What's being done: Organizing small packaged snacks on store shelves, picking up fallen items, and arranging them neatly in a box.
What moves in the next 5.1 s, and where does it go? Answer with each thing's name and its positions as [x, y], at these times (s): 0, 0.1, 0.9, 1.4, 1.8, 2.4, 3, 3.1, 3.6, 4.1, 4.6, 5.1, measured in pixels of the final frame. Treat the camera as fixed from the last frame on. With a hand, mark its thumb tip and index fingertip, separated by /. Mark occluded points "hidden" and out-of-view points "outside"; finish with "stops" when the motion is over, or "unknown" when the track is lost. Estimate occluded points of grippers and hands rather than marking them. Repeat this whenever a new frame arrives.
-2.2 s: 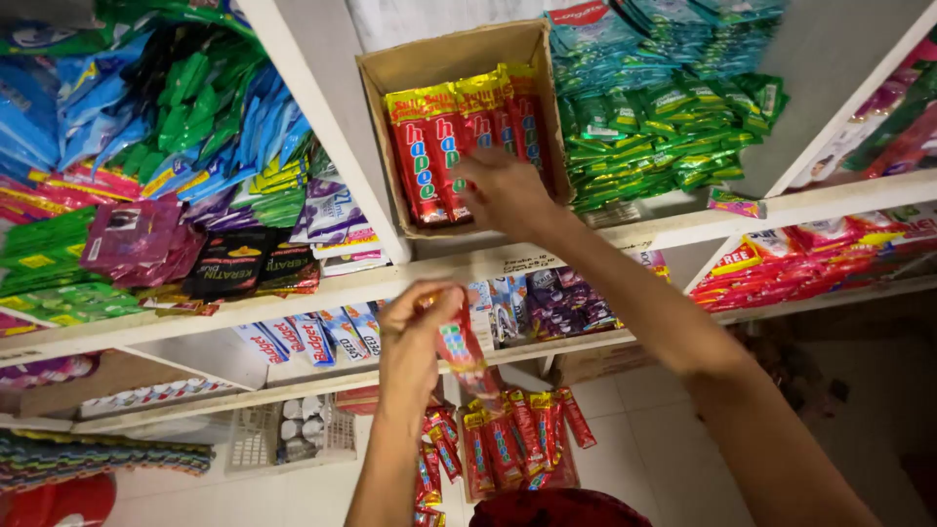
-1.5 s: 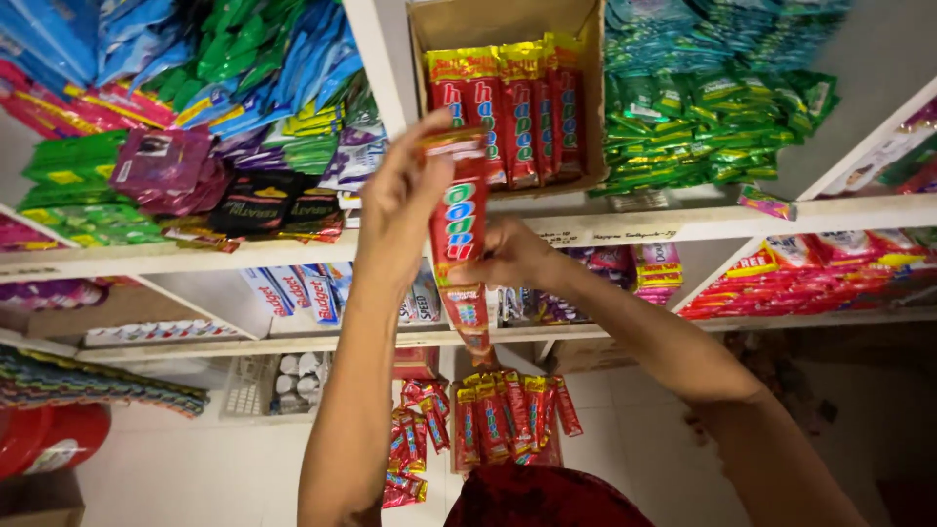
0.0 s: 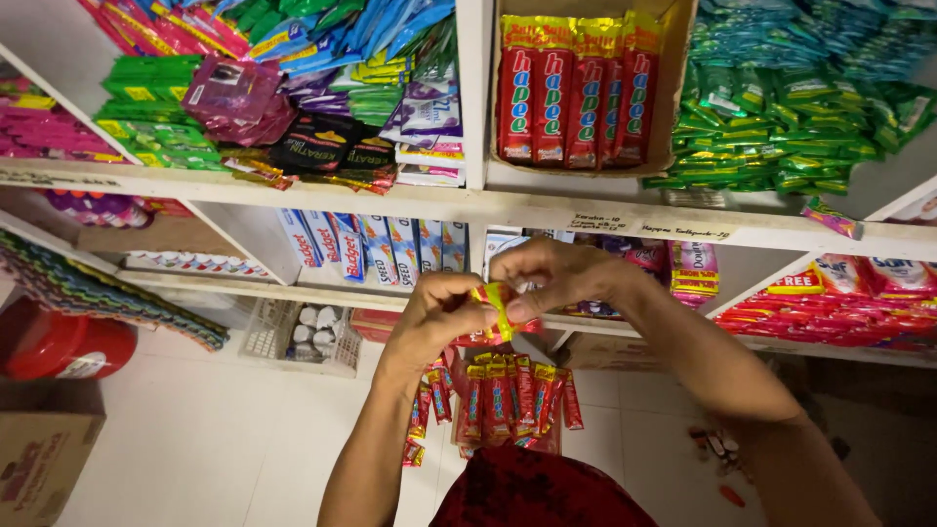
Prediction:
strip of red Hapee toothpaste sachets: [490, 318] [491, 320] [492, 317] [490, 321] [494, 322] [494, 328] [491, 321] [490, 320] [487, 313] [484, 312] [491, 312] [503, 299]
left hand: [490, 315]/[497, 311] [484, 323]/[492, 315] [497, 307]/[490, 318] [485, 319]/[494, 321] [489, 313]/[492, 319] [492, 311]/[495, 322] [511, 333]/[515, 334] [510, 332]/[515, 333] [510, 321]/[511, 325] [508, 323]/[510, 324] [514, 327]/[518, 326] [522, 317]/[526, 317]
right hand: [517, 316]/[498, 299] [518, 322]/[513, 315] [512, 314]/[510, 300] [513, 315]/[510, 305] [501, 314]/[503, 315] [511, 310]/[515, 313] [524, 327]/[524, 322] [523, 329]/[526, 323] [527, 328]/[522, 314] [531, 323]/[527, 316] [537, 325]/[544, 321] [548, 317]/[557, 316]

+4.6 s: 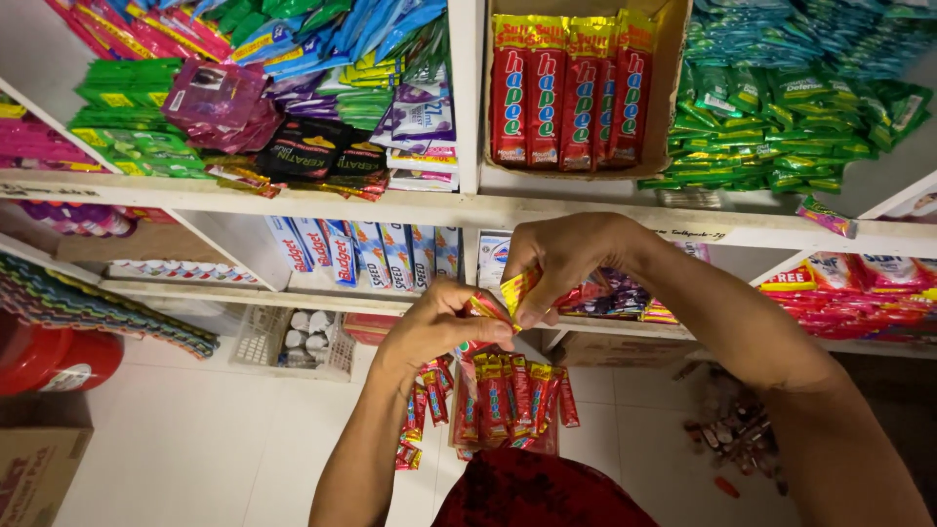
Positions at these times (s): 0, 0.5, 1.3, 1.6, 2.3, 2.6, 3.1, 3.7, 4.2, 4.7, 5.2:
strip of red Hapee toothpaste sachets: [480, 318] [492, 304] [470, 298] [496, 276] [510, 285] [518, 273] [509, 276] [512, 276] [509, 274] [518, 272] [516, 208]
red Hapee toothpaste sachet: [564, 296] [589, 290] [645, 108] [642, 54] [594, 102] [593, 108] [586, 70] [586, 80] [590, 62] [594, 74] [603, 80]
left hand: [504, 332]/[508, 331] [512, 321]/[517, 321] [477, 266]/[484, 263] [493, 243]/[499, 237] [523, 245]/[528, 240] [528, 237]/[532, 230] [521, 239]/[527, 229] [522, 238]/[526, 230] [518, 235]/[523, 228] [528, 223]/[534, 217] [532, 138]/[536, 132]
right hand: [527, 330]/[534, 326] [537, 322]/[547, 320] [656, 34]/[651, 59] outside [598, 33]/[597, 33] [604, 34]/[601, 24] [578, 133]/[579, 122] [568, 153]/[570, 137] [577, 128]/[577, 105] [574, 152]/[559, 141] [528, 270]/[515, 242]

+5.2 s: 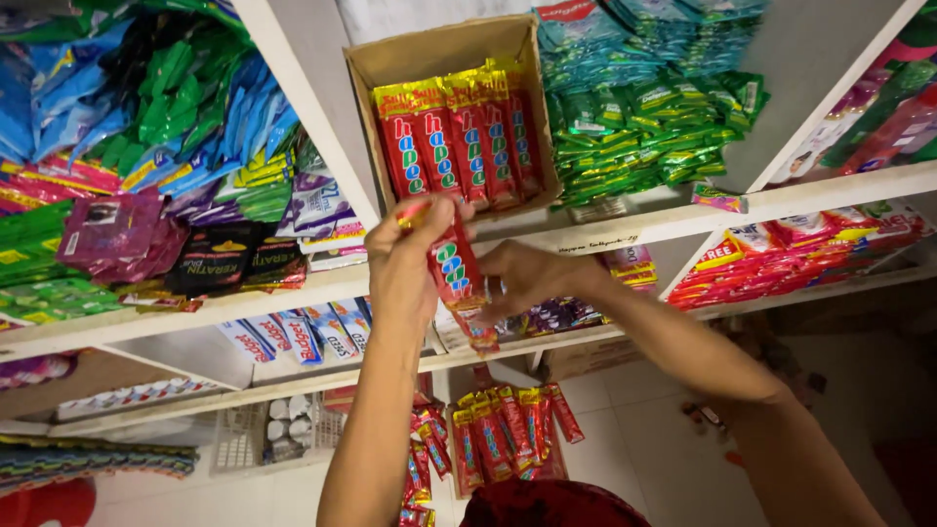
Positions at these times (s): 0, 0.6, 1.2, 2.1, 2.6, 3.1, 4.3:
strip of red Hapee toothpaste sachets: [454, 271] [455, 262] [438, 289] [437, 350] [443, 377] [436, 389] [436, 405]
left hand: [446, 206]/[449, 199] [423, 290]/[437, 281] [413, 308]/[422, 314] [415, 343]/[419, 348] [430, 360]/[433, 368] [428, 376]/[434, 374] [455, 394]/[456, 378]
right hand: [484, 325]/[465, 299] [454, 287]/[457, 287] [453, 269]/[455, 279] [443, 353]/[429, 325] [460, 374]/[457, 362] [459, 374]/[455, 367] [472, 384]/[470, 372]

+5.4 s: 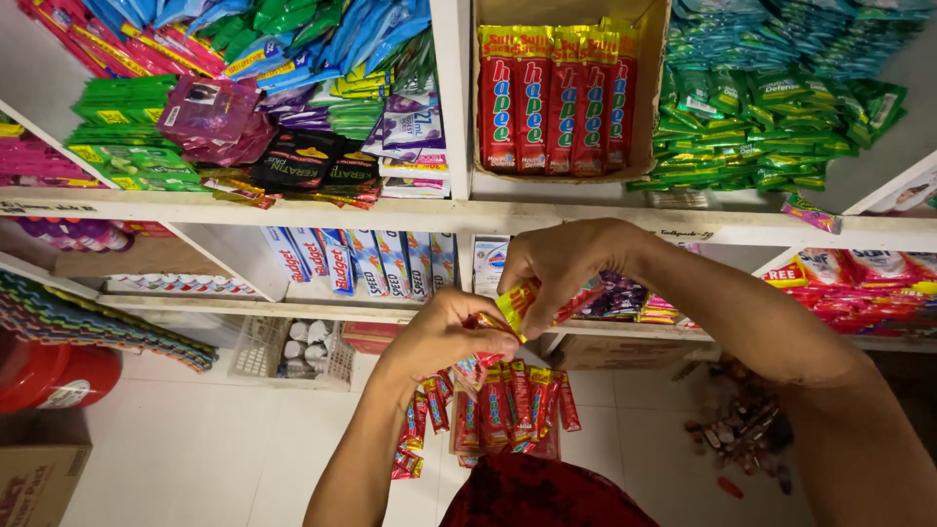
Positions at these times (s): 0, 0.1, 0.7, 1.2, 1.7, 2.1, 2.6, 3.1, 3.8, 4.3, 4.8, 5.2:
strip of red Hapee toothpaste sachets: [479, 351] [473, 356] [478, 328] [557, 253] [564, 248] [579, 223] [568, 231] [565, 236] [569, 238] [562, 247] [544, 243] [538, 216]
red Hapee toothpaste sachet: [568, 302] [568, 302] [598, 170] [620, 123] [619, 90] [608, 102] [602, 116] [603, 124] [619, 74] [615, 74] [615, 101] [615, 101]
left hand: [511, 345]/[513, 340] [508, 343]/[511, 339] [488, 293]/[492, 284] [571, 221]/[576, 209] [582, 190]/[585, 175] [589, 170]/[592, 162] [603, 177]/[605, 171] [605, 199]/[604, 196] [610, 202]/[607, 200] [587, 204]/[581, 199] [565, 199]/[564, 194] [556, 163]/[554, 160]
right hand: [532, 339]/[531, 328] [531, 337]/[529, 326] [573, 141]/[568, 144] [613, 50]/[609, 54] [633, 1]/[629, 5] [611, 31]/[604, 29] [600, 18]/[597, 20] [598, 32]/[599, 29] [585, 145]/[585, 131] [581, 148]/[583, 138] [575, 139]/[568, 120] [548, 227]/[543, 197]

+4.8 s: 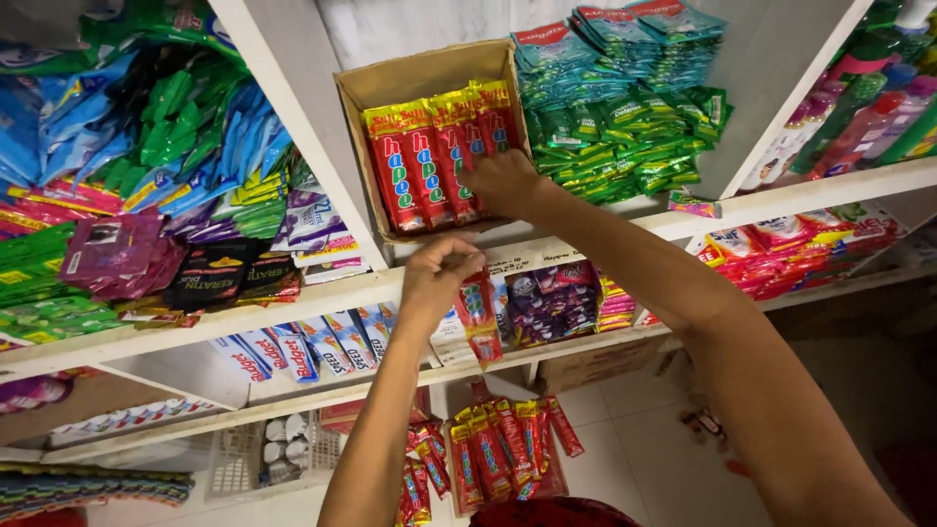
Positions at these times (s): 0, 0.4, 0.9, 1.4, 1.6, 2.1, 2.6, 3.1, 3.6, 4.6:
strip of red Hapee toothpaste sachets: [474, 306] [457, 286] [432, 289] [402, 305] [399, 299] [407, 315] [418, 336] [432, 386] [411, 422] [397, 406]
left hand: [482, 258]/[480, 254] [459, 232]/[456, 230] [403, 305]/[403, 278] [394, 362]/[398, 352] [388, 364]/[391, 355] [370, 384]/[375, 373] [384, 399]/[385, 395] [399, 386]/[403, 391] [400, 449]/[405, 422] [396, 413]/[396, 414]
right hand: [481, 195]/[470, 180] [471, 291]/[461, 262] [429, 304]/[428, 297] [401, 288]/[400, 286] [401, 284]/[393, 280] [434, 247]/[413, 244] [462, 260]/[448, 236] [481, 356]/[458, 343] [430, 421]/[422, 408] [403, 425]/[403, 407]

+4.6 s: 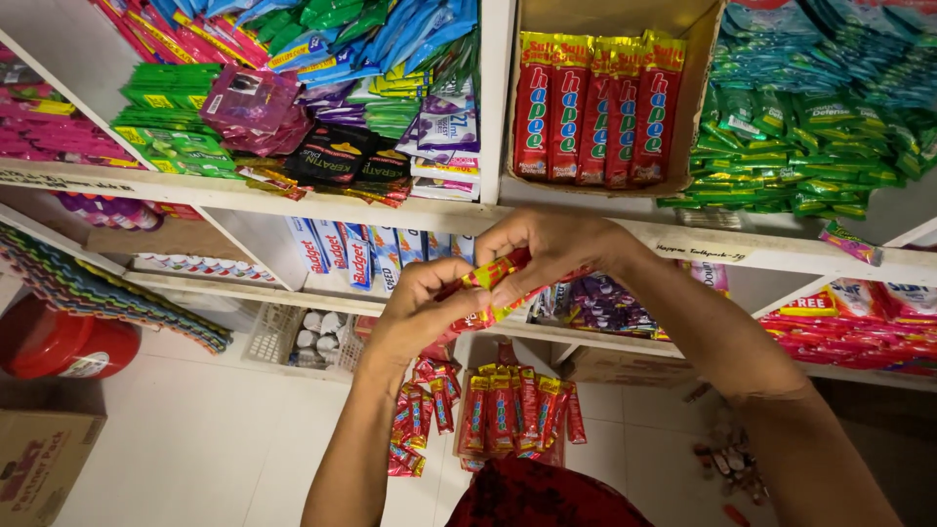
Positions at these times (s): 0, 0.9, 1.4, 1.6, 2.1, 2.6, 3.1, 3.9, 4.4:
strip of red Hapee toothpaste sachets: [490, 291] [487, 308] [479, 306] [479, 301] [466, 308] [438, 321] [430, 325] [443, 331] [468, 353]
red Hapee toothpaste sachet: hidden hidden hidden hidden hidden [569, 275] [560, 285] [578, 290] [530, 263]
left hand: [486, 298]/[484, 299] [481, 293]/[480, 303] [478, 289]/[480, 294] [482, 293]/[483, 296] [490, 307]/[493, 307] [490, 316]/[486, 311] [486, 310]/[487, 314] [497, 313]/[504, 313] [514, 327]/[518, 321]
right hand: [496, 306]/[495, 294] [494, 293]/[495, 298] [500, 303]/[498, 297] [509, 309]/[498, 301] [504, 305]/[509, 305] [512, 315]/[510, 306] [508, 312]/[511, 304] [536, 316]/[526, 315] [512, 225]/[501, 219]

